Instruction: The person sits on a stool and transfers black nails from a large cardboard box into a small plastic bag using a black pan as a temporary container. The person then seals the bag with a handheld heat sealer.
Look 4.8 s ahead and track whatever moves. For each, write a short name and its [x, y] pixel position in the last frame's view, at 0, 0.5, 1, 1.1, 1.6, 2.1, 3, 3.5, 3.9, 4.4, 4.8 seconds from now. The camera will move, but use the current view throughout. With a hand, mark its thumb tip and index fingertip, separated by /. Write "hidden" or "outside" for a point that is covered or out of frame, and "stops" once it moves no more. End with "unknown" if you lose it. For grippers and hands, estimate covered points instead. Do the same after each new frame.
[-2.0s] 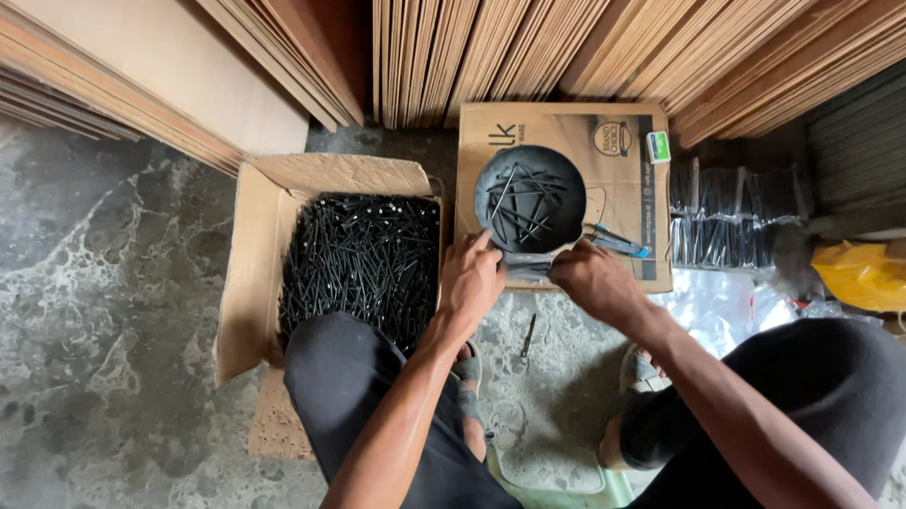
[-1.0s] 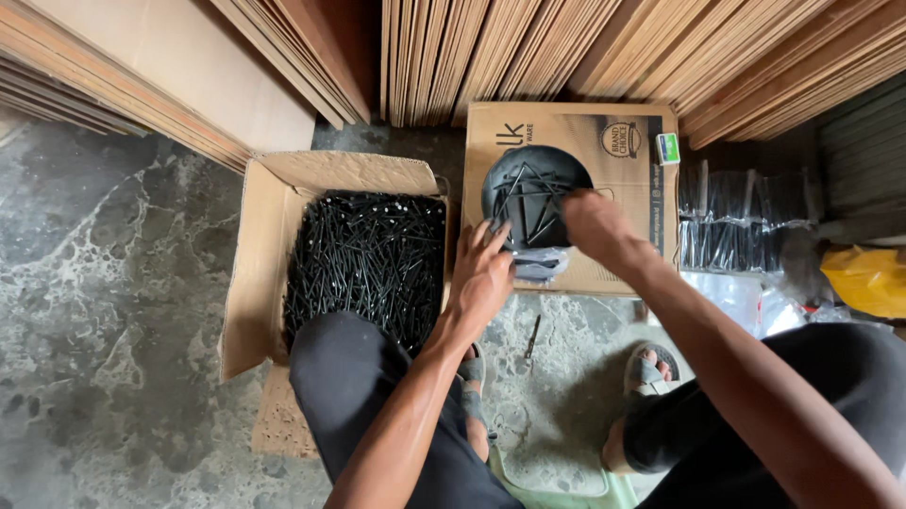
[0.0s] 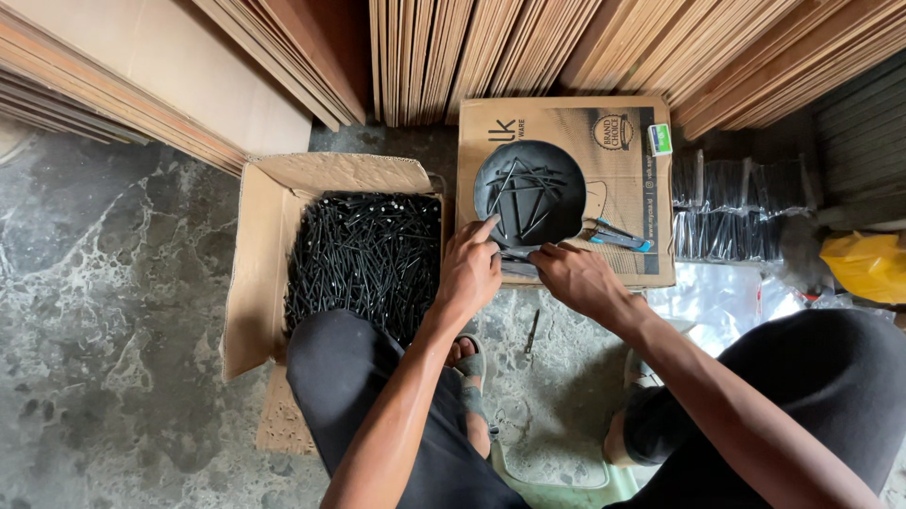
bunch of black nails: hidden hidden hidden hidden hidden [541, 179] [546, 170] [554, 164] [539, 180] [543, 182] [538, 191]
right hand: [544, 268]/[537, 268] [524, 268]/[517, 266] [537, 260]/[540, 265] [537, 262]/[540, 265] [556, 277]/[557, 283] [553, 277]/[550, 279] [549, 186]/[544, 183] [542, 173]/[548, 167] [540, 191]/[541, 182] [538, 194]/[547, 189] [535, 192]/[549, 202]

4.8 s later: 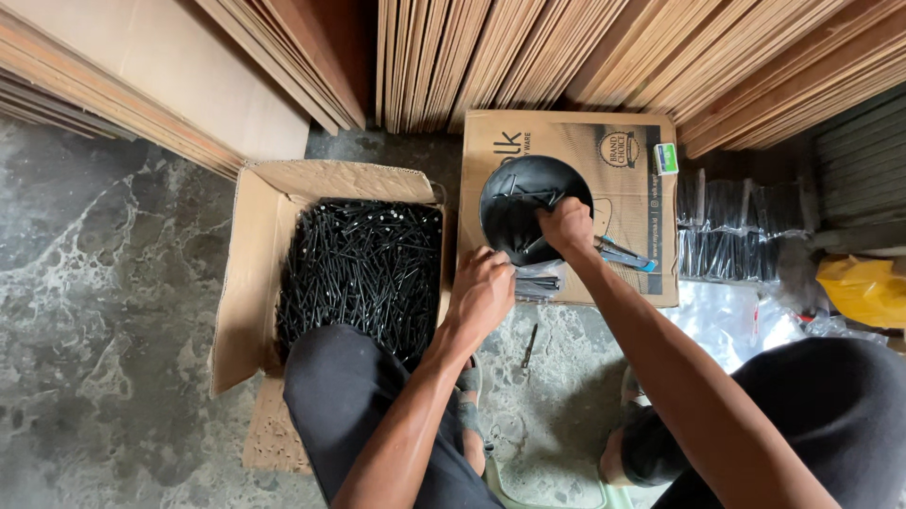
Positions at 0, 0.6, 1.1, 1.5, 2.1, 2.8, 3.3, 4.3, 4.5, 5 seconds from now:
bunch of black nails: [546, 208] [587, 244] [541, 291] [533, 290] hidden hidden hidden hidden hidden hidden
right hand: [541, 207]/[555, 218] [572, 255]/[584, 229] [529, 299]/[531, 283] [540, 305]/[532, 289] [557, 285]/[564, 290] [570, 287]/[573, 293] [572, 284]/[575, 284] [561, 284]/[571, 280] [563, 285]/[573, 278] [574, 238]/[576, 238]

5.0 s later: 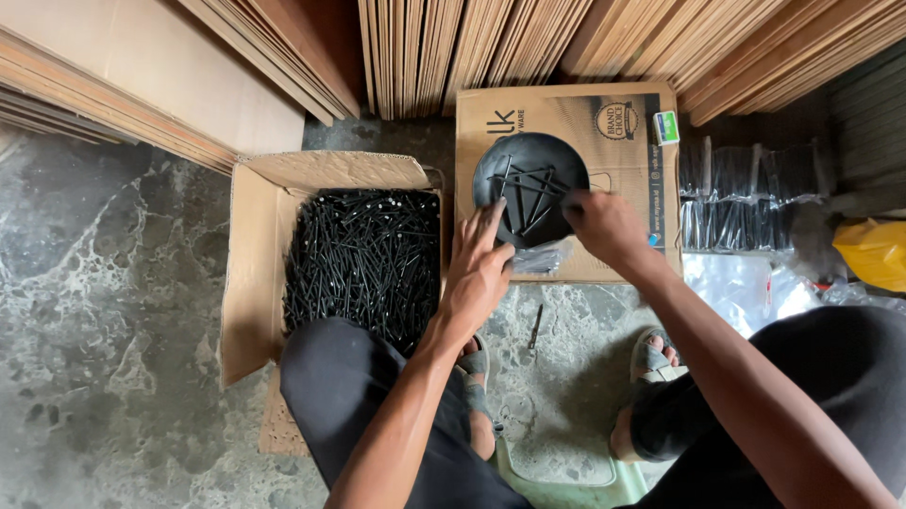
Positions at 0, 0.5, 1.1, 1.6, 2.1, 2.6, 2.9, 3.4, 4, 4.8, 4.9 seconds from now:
small clear plastic bag: [538, 257] [533, 257] [531, 255] [537, 256] [527, 262] [522, 264] [520, 263] [526, 261] [520, 261] [528, 260] [530, 259]
bunch of black nails: [542, 184] [527, 185] [503, 181] [579, 203] [538, 260] [523, 262] hidden hidden hidden hidden hidden
right hand: [566, 214]/[569, 214] [528, 195]/[533, 190] [497, 190]/[517, 192] [578, 223]/[579, 207] [550, 271]/[544, 254] [543, 275]/[538, 264] [535, 268]/[526, 260] [545, 272]/[541, 262] [537, 269]/[530, 261] [557, 269]/[566, 282] [553, 270]/[563, 277]

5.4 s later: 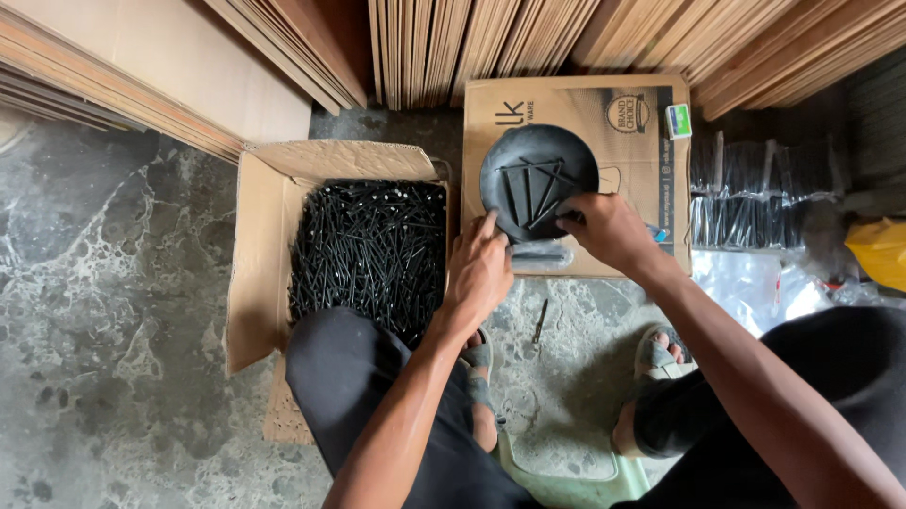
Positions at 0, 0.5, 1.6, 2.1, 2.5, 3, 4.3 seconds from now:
bunch of black nails: [538, 177] [531, 182] [517, 173] [568, 233] [531, 252] hidden hidden
right hand: [564, 220]/[563, 217] [516, 194]/[544, 198] [518, 175]/[514, 172] [561, 243]/[559, 233] [546, 258]/[536, 264] [548, 281]/[552, 257] [550, 205]/[551, 202]

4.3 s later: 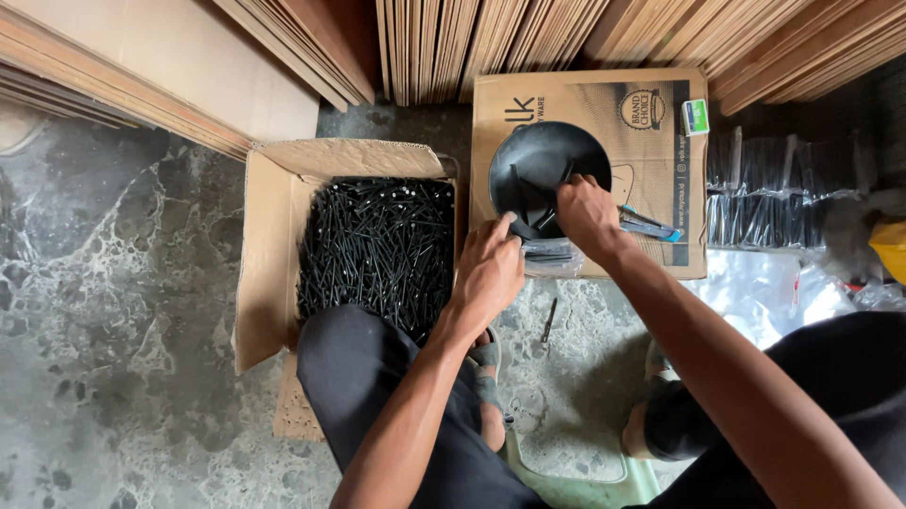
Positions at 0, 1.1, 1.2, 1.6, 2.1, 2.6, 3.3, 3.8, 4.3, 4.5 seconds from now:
bunch of black nails: [562, 184] [570, 171] [582, 197] [566, 257] [545, 254] hidden hidden hidden hidden hidden
right hand: [561, 204]/[562, 200] [570, 188]/[578, 189] [587, 226]/[583, 225] [589, 261]/[586, 260] [563, 261]/[564, 262] [574, 280]/[570, 254] [579, 260]/[565, 265] [568, 272]/[562, 273] [576, 270]/[559, 260] [573, 267]/[565, 258]

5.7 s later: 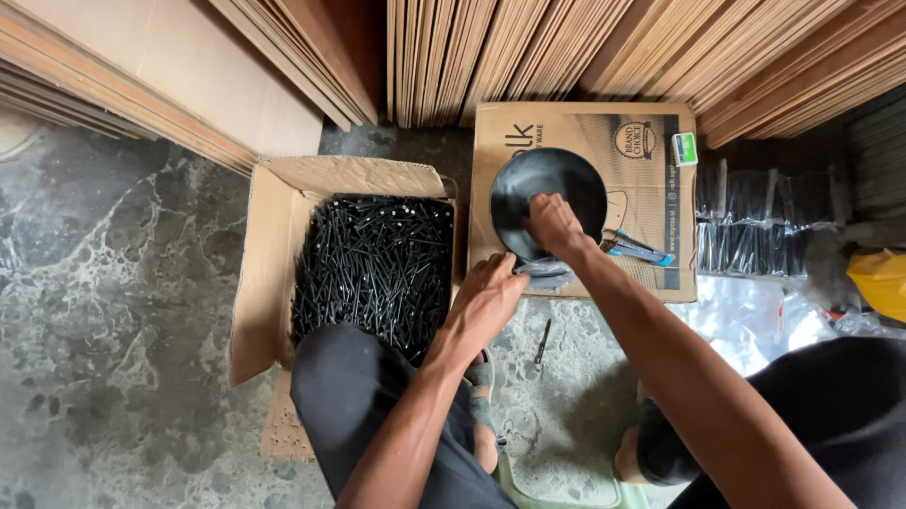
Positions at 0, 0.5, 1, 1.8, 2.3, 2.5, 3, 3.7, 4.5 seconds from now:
pair of black nails: [531, 222] [599, 210] [590, 236] [546, 280] [567, 240] [590, 253] [589, 247] [557, 262] [547, 265]
left hand: [513, 284]/[513, 293] [522, 297]/[525, 290] [525, 283]/[534, 261] [510, 284]/[515, 281] [502, 294]/[509, 291] [504, 281]/[512, 275] [505, 271]/[513, 269] [503, 273]/[511, 276] [500, 275]/[509, 276]
right hand: [520, 221]/[539, 205] [589, 211]/[591, 204] [573, 250]/[579, 248] [537, 291]/[541, 293] [556, 235]/[556, 243] [578, 235]/[575, 258] [586, 237]/[575, 240] [558, 265]/[560, 262] [572, 263]/[570, 257]

